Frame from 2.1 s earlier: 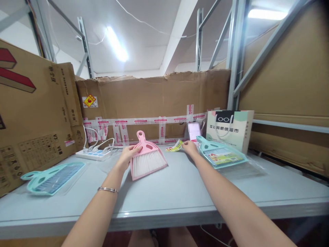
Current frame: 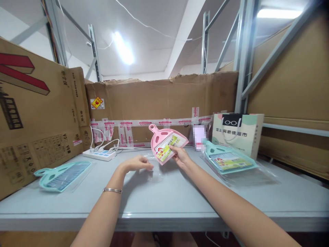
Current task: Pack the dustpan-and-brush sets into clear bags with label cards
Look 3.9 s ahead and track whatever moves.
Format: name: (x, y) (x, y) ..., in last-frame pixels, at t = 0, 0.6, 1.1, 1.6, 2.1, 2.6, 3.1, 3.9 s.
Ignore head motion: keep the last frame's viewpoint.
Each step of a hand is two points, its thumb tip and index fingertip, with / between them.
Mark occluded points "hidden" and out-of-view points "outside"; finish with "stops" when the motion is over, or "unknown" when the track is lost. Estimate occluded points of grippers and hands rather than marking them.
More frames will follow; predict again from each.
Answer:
pink dustpan: (167, 142) (170, 141) (173, 139) (168, 141) (160, 157) (161, 150) (162, 147) (159, 142)
pink brush with white bristles: (163, 140) (168, 138) (171, 137) (166, 138) (158, 156) (159, 148) (159, 145) (157, 141)
colorful label card: (168, 148) (170, 147) (173, 145) (171, 144) (165, 157) (165, 154) (163, 153) (163, 150)
clear plastic bag: (149, 168) (152, 169) (157, 164) (156, 163) (134, 151) (140, 142) (143, 139) (141, 137)
left hand: (151, 166)/(148, 170) (152, 164)/(156, 162) (151, 167)/(153, 170) (146, 163)/(148, 163) (132, 155)/(133, 156) (146, 151)/(148, 152) (151, 150)/(153, 151) (140, 139)/(132, 142)
right hand: (168, 147)/(170, 144) (172, 145)/(174, 142) (174, 144)/(177, 140) (171, 145)/(172, 141) (166, 157)/(163, 152) (165, 153)/(164, 148) (163, 151)/(163, 148) (165, 148)/(165, 145)

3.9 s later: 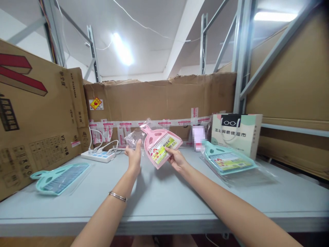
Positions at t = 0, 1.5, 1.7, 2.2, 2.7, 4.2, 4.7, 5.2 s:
pink dustpan: (159, 143) (160, 150) (159, 151) (159, 144) (159, 141) (152, 146) (157, 145) (156, 148)
colorful label card: (163, 150) (161, 149) (161, 150) (159, 146) (160, 144) (155, 152) (164, 150) (161, 149)
clear plastic bag: (141, 137) (153, 146) (154, 149) (158, 149) (158, 147) (156, 153) (161, 148) (162, 149)
right hand: (165, 148)/(165, 145) (169, 148)/(167, 149) (169, 154)/(166, 150) (170, 147)/(173, 152) (171, 142)/(171, 145) (163, 152)/(165, 156) (168, 151)/(170, 147) (169, 146)/(165, 146)

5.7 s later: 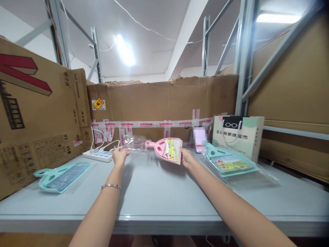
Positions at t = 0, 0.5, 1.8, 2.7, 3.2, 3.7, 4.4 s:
pink dustpan: (166, 150) (162, 149) (140, 144) (138, 158) (127, 162) stops
pink brush with white bristles: (164, 149) (160, 148) (167, 142) (158, 167) stops
colorful label card: (172, 150) (169, 152) hidden (181, 161) stops
clear plastic bag: (135, 144) (127, 155) (127, 155) (127, 155) (127, 155) hidden hidden
teal dustpan: (228, 159) (228, 159) (228, 159) (228, 159) (228, 157) (161, 155) (158, 151)
teal brush with blue bristles: (227, 157) (227, 157) (227, 157) (227, 157) (226, 155) (160, 152) (156, 149)
colorful label card: (232, 165) (232, 165) (232, 165) (232, 165) (232, 164) (165, 160) (164, 152)
clear plastic bag: (238, 172) (238, 172) (238, 172) (238, 172) (234, 168) (167, 165) (158, 147)
left hand: (129, 150)/(126, 145) (153, 150)/(153, 150) (138, 144)/(135, 141) (135, 169)/(136, 170) (135, 166)/(137, 165) (153, 148)/(151, 153) (140, 142)/(144, 149)
right hand: (178, 147)/(175, 147) (172, 149)/(172, 149) (168, 150)/(163, 147) (222, 147)/(224, 146) (243, 149)/(243, 154) (173, 141)/(174, 145) (167, 152)/(168, 150)

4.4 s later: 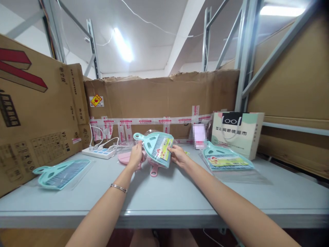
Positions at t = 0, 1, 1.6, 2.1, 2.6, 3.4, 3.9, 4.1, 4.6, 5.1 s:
teal dustpan: (157, 148) (164, 147) (168, 148) (162, 139) (143, 146) (139, 154) (136, 157) stops
teal brush with blue bristles: (155, 146) (164, 146) (165, 146) (164, 136) (173, 137) (161, 158) stops
colorful label card: (163, 149) (186, 151) (193, 156) stops
clear plastic bag: (157, 144) (119, 153) (119, 153) (119, 153) hidden hidden hidden hidden hidden hidden
teal dustpan: (226, 157) (226, 157) (226, 157) (226, 157) (226, 157) (226, 157) (226, 157) (221, 151) (158, 151) (151, 145)
teal brush with blue bristles: (224, 155) (224, 155) (224, 155) (224, 155) (224, 155) (224, 155) (224, 155) (220, 149) (157, 149) (149, 143)
colorful label card: (228, 162) (228, 162) (228, 162) (228, 162) (228, 162) (228, 162) (228, 162) (224, 158) (163, 155) (157, 146)
clear plastic bag: (235, 170) (235, 170) (235, 170) (235, 170) (235, 170) (235, 170) (235, 170) (226, 164) (164, 162) (153, 145)
left hand: (139, 139)/(143, 146) (151, 144)/(147, 139) (160, 151)/(157, 142) (162, 155)/(158, 142) (148, 144)/(140, 139) (131, 154)/(137, 152) (136, 152)/(144, 152) (139, 149)/(145, 149) (151, 144)/(145, 140) (142, 139)/(138, 142)
right hand: (167, 148)/(168, 146) (187, 136)/(186, 134) (164, 151)/(161, 145) (165, 146)/(161, 143) (172, 140)/(171, 138) (186, 144)/(182, 141) unknown

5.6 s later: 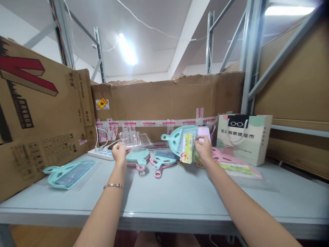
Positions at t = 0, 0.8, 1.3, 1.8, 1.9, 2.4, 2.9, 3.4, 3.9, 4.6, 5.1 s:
teal dustpan: (181, 142) (165, 146) (170, 150) (144, 145) (142, 144) (136, 141) (139, 151) (141, 152) (143, 151) stops
teal brush with blue bristles: (180, 141) (165, 146) (168, 148) (174, 137) (172, 145) (177, 181) (179, 169) (163, 155) (167, 154) stops
colorful label card: (187, 148) (203, 162) stops
clear plastic bag: (132, 141) (122, 151) hidden hidden hidden hidden hidden hidden hidden hidden hidden
pink dustpan: (232, 163) (232, 163) (232, 163) (232, 163) (232, 163) (232, 163) (232, 163) (232, 163) (232, 163) (223, 169) (225, 166)
pink brush with white bristles: (231, 161) (231, 161) (231, 161) (231, 161) (231, 161) (231, 161) (231, 161) (231, 161) (231, 161) (222, 168) (224, 164)
colorful label card: (234, 168) (234, 168) (234, 168) (234, 168) (234, 168) (234, 168) (234, 168) (234, 168) (234, 168) (218, 167) (223, 166)
clear plastic bag: (240, 176) (240, 176) (240, 176) (240, 176) (240, 176) (240, 176) (240, 176) (240, 176) (240, 176) (227, 176) (227, 172)
left hand: (123, 142)/(122, 143) (151, 142)/(150, 133) (162, 152)/(157, 143) (144, 140)/(135, 138) (143, 139)/(133, 138) (141, 142)/(137, 141) (134, 161)/(136, 154) (134, 155)/(136, 152) (134, 151)/(137, 149) (140, 149)/(142, 150) (141, 149)/(144, 151)
right hand: (193, 142)/(195, 139) (177, 146)/(181, 142) (164, 151)/(163, 147) (175, 143)/(172, 142) (176, 143)/(171, 145) (164, 158)/(161, 158) (173, 181)/(161, 178) (166, 153)/(161, 152) unknown

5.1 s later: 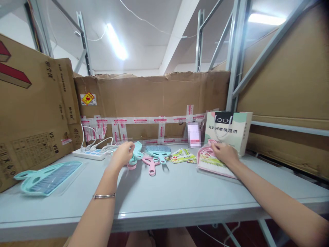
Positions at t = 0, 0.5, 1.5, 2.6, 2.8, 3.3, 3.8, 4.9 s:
teal dustpan: (136, 149) (121, 152) stops
pink dustpan: (214, 160) (188, 147) (150, 144) (156, 141) (149, 153) (153, 162) (157, 159) (146, 148)
pink brush with white bristles: (213, 158) (187, 146) (149, 143) (157, 142) (151, 153) (155, 165) (159, 162) (161, 144)
colorful label card: (212, 161) (188, 151) (157, 145) (191, 158) stops
clear plastic bag: (216, 165) (190, 152) (132, 131) (100, 149) stops
left hand: (132, 147)/(135, 149) (139, 141)/(141, 143) (124, 137)/(124, 133) (129, 135)/(138, 134) (137, 141)/(141, 132) (142, 144)/(147, 141) (147, 146)/(151, 140) (136, 139)/(139, 136)
right hand: (211, 144)/(212, 150) (183, 128)/(185, 137) (162, 143)/(163, 140) (168, 140)/(168, 137) (161, 146)/(160, 145) (155, 156)/(148, 153) (150, 154)/(153, 150) (156, 144)/(160, 143)

